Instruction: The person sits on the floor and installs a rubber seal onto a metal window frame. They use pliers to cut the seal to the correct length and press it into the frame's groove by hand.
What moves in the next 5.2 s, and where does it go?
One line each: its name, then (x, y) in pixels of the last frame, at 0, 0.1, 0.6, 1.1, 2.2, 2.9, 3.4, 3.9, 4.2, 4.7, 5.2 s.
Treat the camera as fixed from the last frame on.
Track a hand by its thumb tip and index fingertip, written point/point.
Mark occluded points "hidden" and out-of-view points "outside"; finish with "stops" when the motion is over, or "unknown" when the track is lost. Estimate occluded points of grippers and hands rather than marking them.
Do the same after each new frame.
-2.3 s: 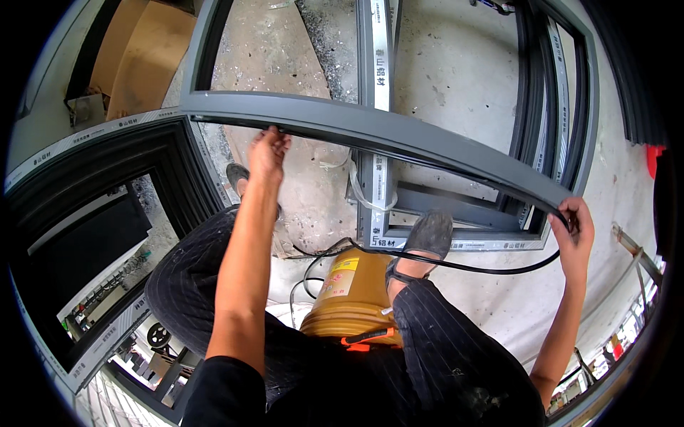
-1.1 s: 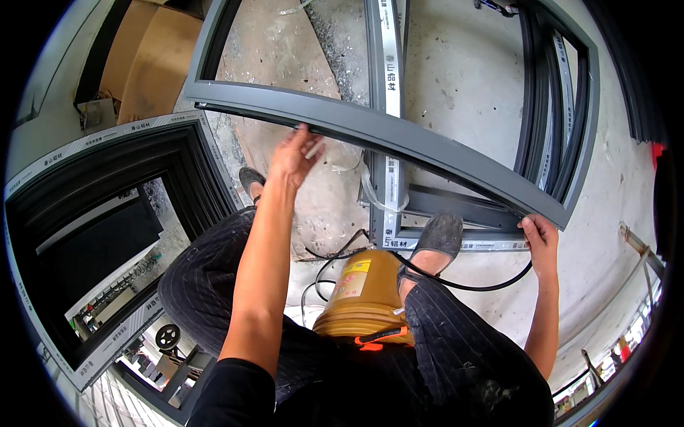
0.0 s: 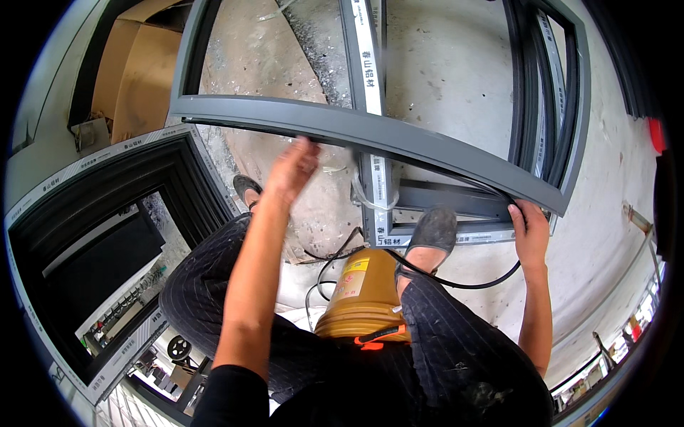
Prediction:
grey metal window frame: (379, 130) (379, 132) (373, 131) (367, 123) (375, 105) (379, 105) (378, 106) (375, 104) (380, 109) (385, 116) (388, 119)
black rubber seal strip: (497, 282) (496, 282) (495, 283) (492, 247) (480, 272) (491, 258) (478, 274) (472, 265) (468, 267) stops
left hand: (297, 137)/(304, 142) (335, 142)/(338, 149) (359, 147)/(357, 150) (318, 128)/(322, 136) (357, 115)/(351, 121) (290, 90)/(290, 99) (372, 127)/(358, 130) (382, 132)/(354, 126) (394, 146)/(396, 153) (395, 139)/(405, 146) (432, 162)/(431, 170)
right hand: (515, 207)/(518, 203) (513, 208)/(516, 203) (510, 211)/(515, 204) (525, 185)/(533, 171) (500, 235)/(503, 227) (522, 219)/(526, 209) (503, 235)/(509, 226) (497, 223)/(499, 219) (493, 226)/(495, 221) (495, 222)/(495, 218) (495, 221)/(494, 217)

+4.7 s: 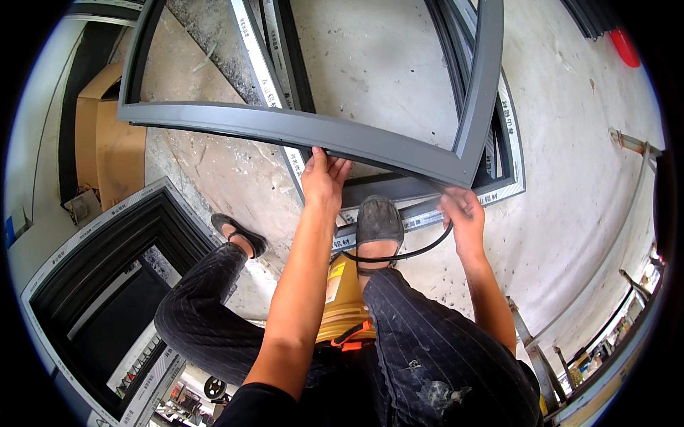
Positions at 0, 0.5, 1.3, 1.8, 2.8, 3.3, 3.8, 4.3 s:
grey metal window frame: (305, 128) (306, 129) (302, 129) (278, 129) (306, 46) (276, 35) (236, 64) (239, 70)
black rubber seal strip: (430, 248) (430, 246) (432, 248) (437, 240) (442, 206) (322, 261) (295, 241) (301, 245)
left hand: (320, 146)/(333, 149) (360, 157)/(363, 164) (299, 153)/(315, 154) (250, 128)/(245, 128) (314, 51)/(302, 49) (273, 128)/(279, 124) (282, 194)/(290, 190) (288, 199)/(304, 197)
right hand: (446, 197)/(447, 192) (445, 195)/(447, 191) (449, 209)/(454, 204) (417, 174)/(445, 159) (436, 171)/(465, 174) (342, 141)/(381, 145) (262, 181)/(290, 168) (276, 187)/(306, 177)

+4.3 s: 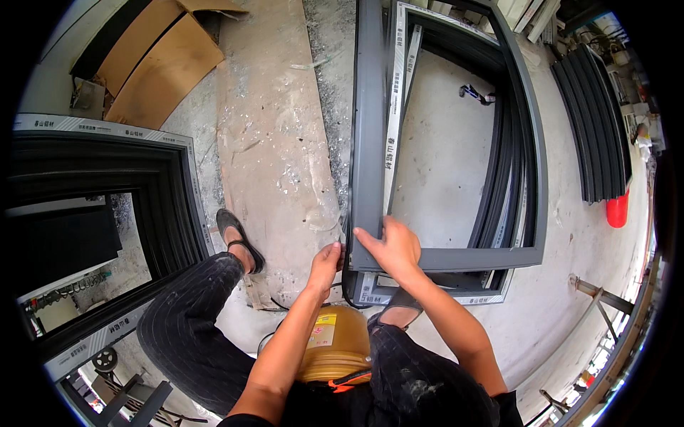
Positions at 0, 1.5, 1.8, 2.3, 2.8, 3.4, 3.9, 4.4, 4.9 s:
grey metal window frame: (370, 112) (391, 109) (390, 121) (392, 146) stops
black rubber seal strip: (345, 288) (364, 189) (364, 189) (345, 281) (335, 280) (342, 288) (339, 291) (337, 294) (343, 298)
left hand: (337, 242)/(348, 246) (383, 239)/(365, 201) (353, 209)/(346, 202) (354, 205)/(354, 211) (353, 213)/(354, 220) (352, 223)/(354, 231) (348, 240)/(350, 246) (346, 251)/(346, 254) (343, 261)/(344, 264)
right hand: (361, 232)/(385, 237) (479, 251)/(480, 266) (481, 253)/(482, 262) (354, 334)/(344, 313) (322, 322)/(329, 314) (336, 323)/(341, 317) (336, 317)/(335, 309) (335, 314)/(335, 307) (341, 336)/(350, 327)

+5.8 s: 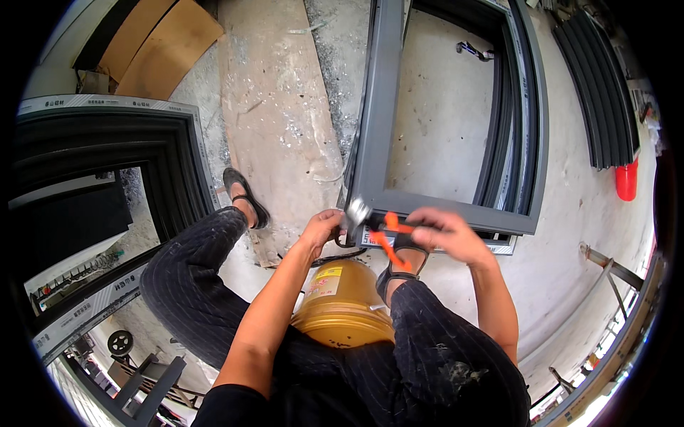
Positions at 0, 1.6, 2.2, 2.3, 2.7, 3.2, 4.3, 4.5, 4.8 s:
black rubber seal strip: (342, 246) (335, 242) (335, 235) (332, 235) (341, 207) (341, 208) (334, 236) stops
orange-handled pliers: (382, 230) (398, 260) (356, 229) (355, 229) (357, 228) (358, 228) (380, 232) (357, 247) (356, 232)
left hand: (343, 213)/(348, 218) (338, 205)/(341, 211) (332, 208)/(328, 208) (331, 207)/(328, 206) (331, 209)/(330, 207) (333, 209)/(330, 207) (333, 211)/(334, 212) (329, 207)/(328, 206) (329, 206)/(328, 204)
right hand: (412, 237)/(406, 230) (401, 277)/(397, 260) (350, 245)/(356, 234) (350, 243)/(355, 232) (352, 240)/(358, 229) (352, 238)/(360, 231) (378, 244)/(362, 228) (352, 253)/(350, 251) (346, 241)/(347, 234)

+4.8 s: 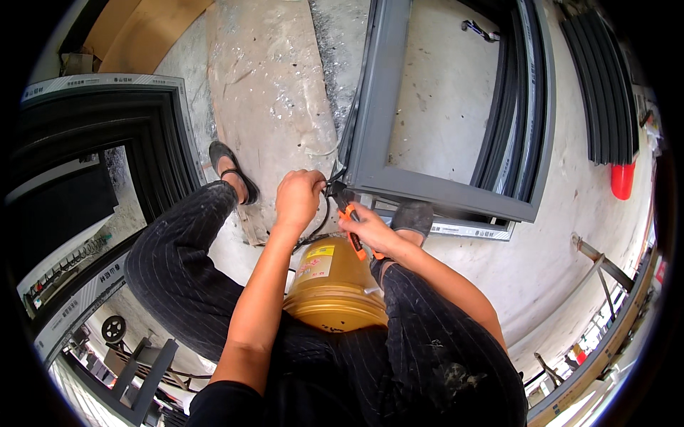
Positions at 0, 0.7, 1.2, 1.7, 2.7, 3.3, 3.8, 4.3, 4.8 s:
black rubber seal strip: (326, 213) (331, 180) (332, 181) (333, 185) (343, 175) (345, 165) (338, 190) (327, 202) (348, 233)
orange-handled pliers: (349, 210) (349, 204) (348, 202) (386, 153) (389, 103) (390, 104) (381, 103) stops
left hand: (321, 184)/(320, 181) (322, 182)/(322, 180) (321, 184)/(321, 182) (329, 191)/(327, 189) (346, 178)/(346, 183) (349, 168)/(347, 177) (328, 177)/(336, 188) (328, 225)/(319, 231) (339, 202)/(351, 205)
right hand: (339, 221)/(340, 213) (341, 218)/(344, 204) (343, 215)/(348, 206) (383, 162)/(384, 156) (392, 110)/(407, 92) (391, 109)/(409, 92) unknown

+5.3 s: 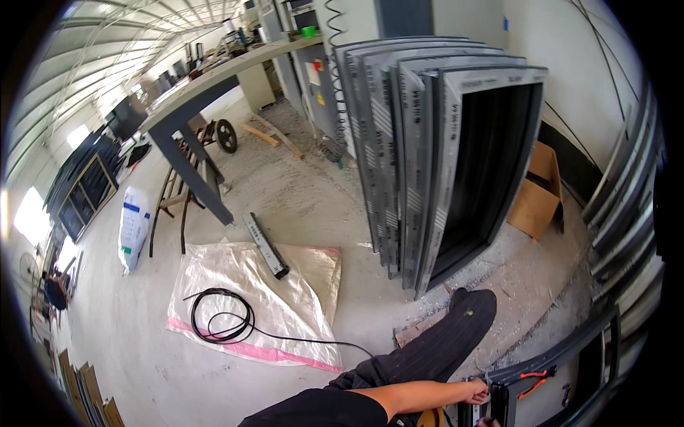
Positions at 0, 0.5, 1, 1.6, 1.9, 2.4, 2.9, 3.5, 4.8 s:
black rubber seal strip: (470, 411) outside outside (290, 343) (291, 344) (296, 345) (297, 343) outside outside
left hand: (498, 396)/(493, 397) (495, 412)/(491, 418) (506, 412)/(497, 420) (499, 336)/(500, 303) (497, 338)/(504, 305) (496, 338)/(505, 307) (504, 319)/(499, 296) (515, 341)/(522, 326) (491, 377)/(486, 379)

